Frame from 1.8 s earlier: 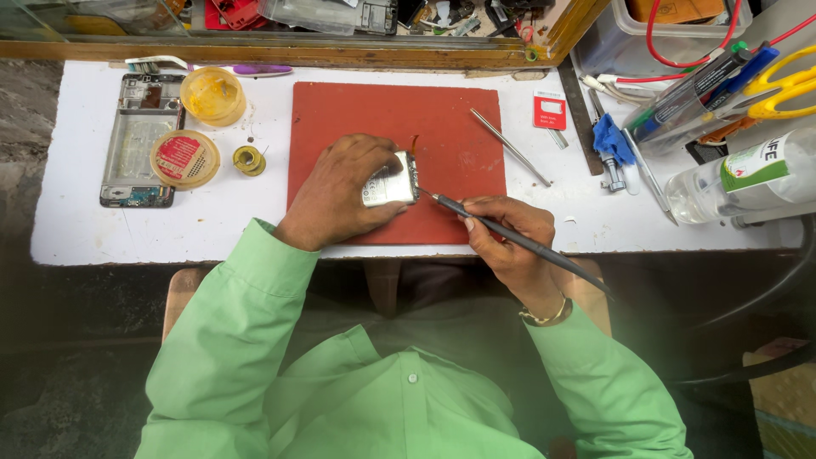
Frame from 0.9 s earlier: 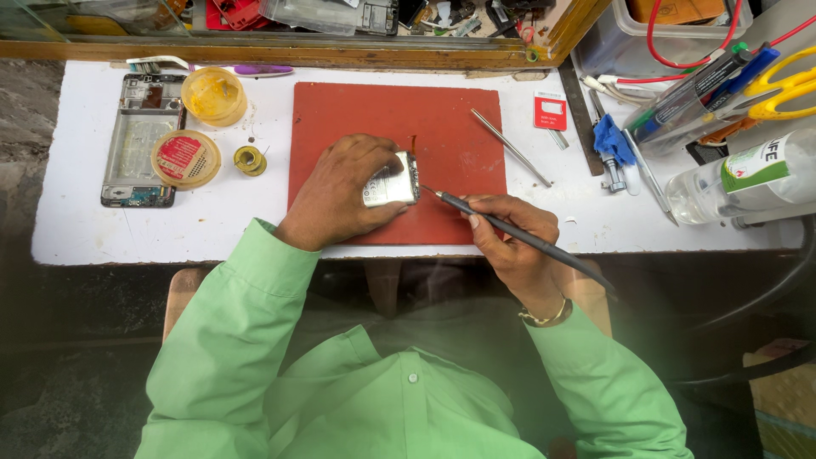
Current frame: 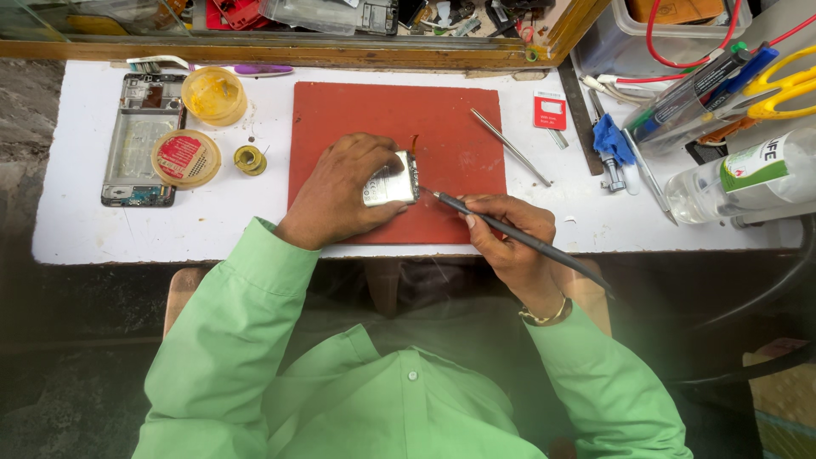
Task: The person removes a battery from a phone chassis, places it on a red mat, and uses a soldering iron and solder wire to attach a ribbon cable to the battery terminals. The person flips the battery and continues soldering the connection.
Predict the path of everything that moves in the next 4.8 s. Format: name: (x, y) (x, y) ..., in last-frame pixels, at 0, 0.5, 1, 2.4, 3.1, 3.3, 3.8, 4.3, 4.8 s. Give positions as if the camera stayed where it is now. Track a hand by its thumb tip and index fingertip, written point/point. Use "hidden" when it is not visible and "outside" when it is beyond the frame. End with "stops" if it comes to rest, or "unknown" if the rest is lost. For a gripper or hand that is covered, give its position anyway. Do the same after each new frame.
phone battery with ribbon cable: (388, 182) (388, 182) (390, 168) (403, 156) stops
black soldering iron: (513, 232) (514, 232) (520, 219) (527, 208) (501, 213) (494, 222) (492, 221) (495, 217) (500, 216)
left hand: (403, 208)/(393, 168) (403, 207)/(394, 168) (401, 202)/(390, 116) (399, 123)/(401, 111) (399, 129)/(402, 124) stops
right hand: (470, 215)/(471, 203) (472, 214)/(472, 203) (494, 204)/(497, 193) (515, 202)/(521, 188) (474, 197)/(480, 177) (465, 200)/(472, 184) (457, 193)/(463, 177) (462, 191)/(468, 175) (469, 192)/(473, 174)

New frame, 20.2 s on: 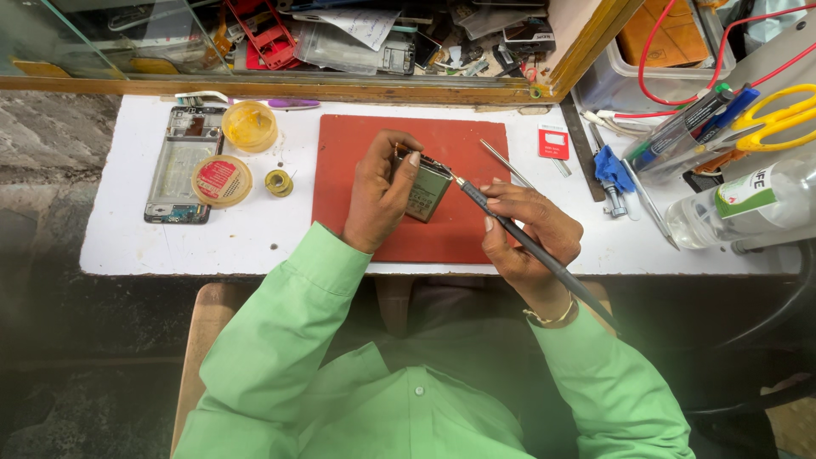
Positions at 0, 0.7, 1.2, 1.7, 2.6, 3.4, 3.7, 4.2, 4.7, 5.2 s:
phone battery with ribbon cable: (425, 189) (433, 195) (444, 203) (452, 206) stops
black soldering iron: (524, 238) (533, 214) (523, 216) (506, 229) (523, 223) (534, 221) stops
left hand: (415, 154)/(418, 151) (427, 169)/(430, 158) (438, 186)/(446, 181) (444, 191)/(445, 184) (427, 208)/(436, 205) (443, 209)/(446, 200) (440, 208)/(446, 203) (436, 210)/(446, 207) (451, 205)/(442, 193) (451, 201)/(437, 190)
right hand: (490, 216)/(493, 202) (508, 192)/(507, 172) (474, 199)/(483, 180) (478, 200)/(489, 192) (478, 201)/(492, 185) (481, 207)/(507, 183) (483, 209)/(508, 184) (483, 209)/(508, 183) (482, 206)/(508, 180) (483, 202)/(510, 179)

